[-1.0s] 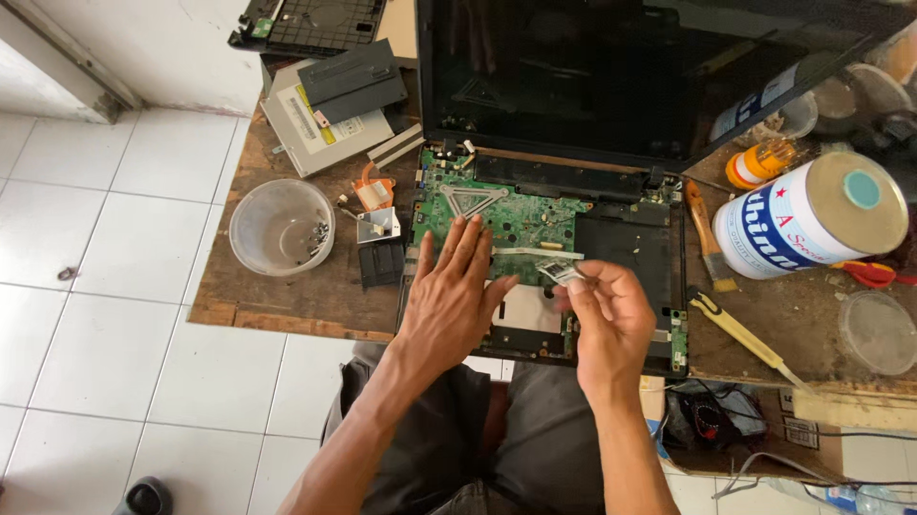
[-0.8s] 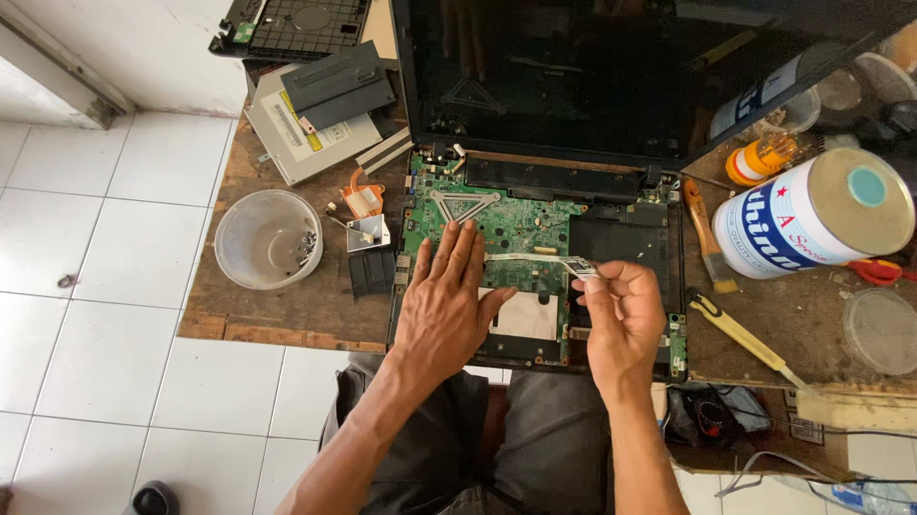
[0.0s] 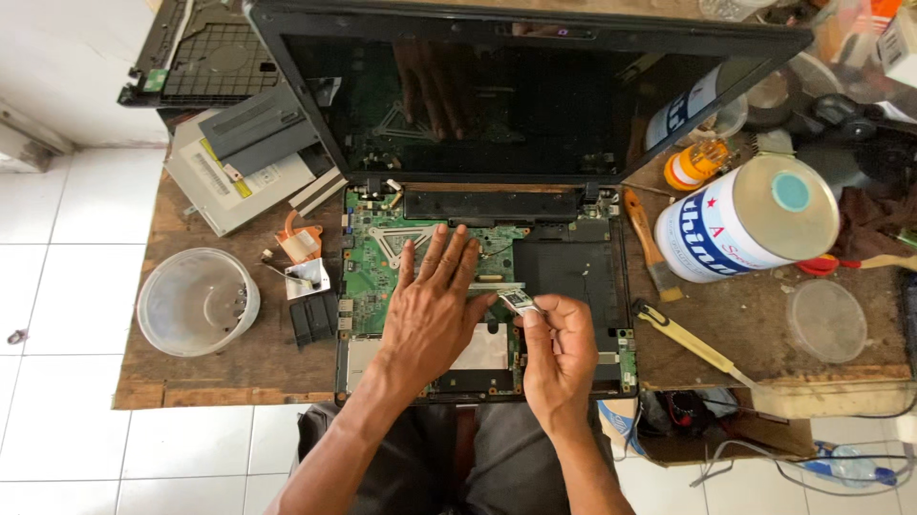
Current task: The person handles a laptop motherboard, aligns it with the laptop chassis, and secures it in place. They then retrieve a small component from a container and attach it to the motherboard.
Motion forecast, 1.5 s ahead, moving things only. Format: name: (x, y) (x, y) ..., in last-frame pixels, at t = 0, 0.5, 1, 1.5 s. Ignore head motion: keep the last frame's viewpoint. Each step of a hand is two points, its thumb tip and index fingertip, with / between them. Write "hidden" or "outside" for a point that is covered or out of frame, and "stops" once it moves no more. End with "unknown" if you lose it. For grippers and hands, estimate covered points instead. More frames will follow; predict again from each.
small circuit board with white ribbon cable: (519, 300) (491, 307) (486, 305) (484, 303)
left hand: (493, 298)/(474, 243) (458, 280)/(450, 229) (447, 276)/(417, 223) (446, 277)/(416, 225)
right hand: (533, 318)/(537, 302) (502, 320)/(494, 296) stops

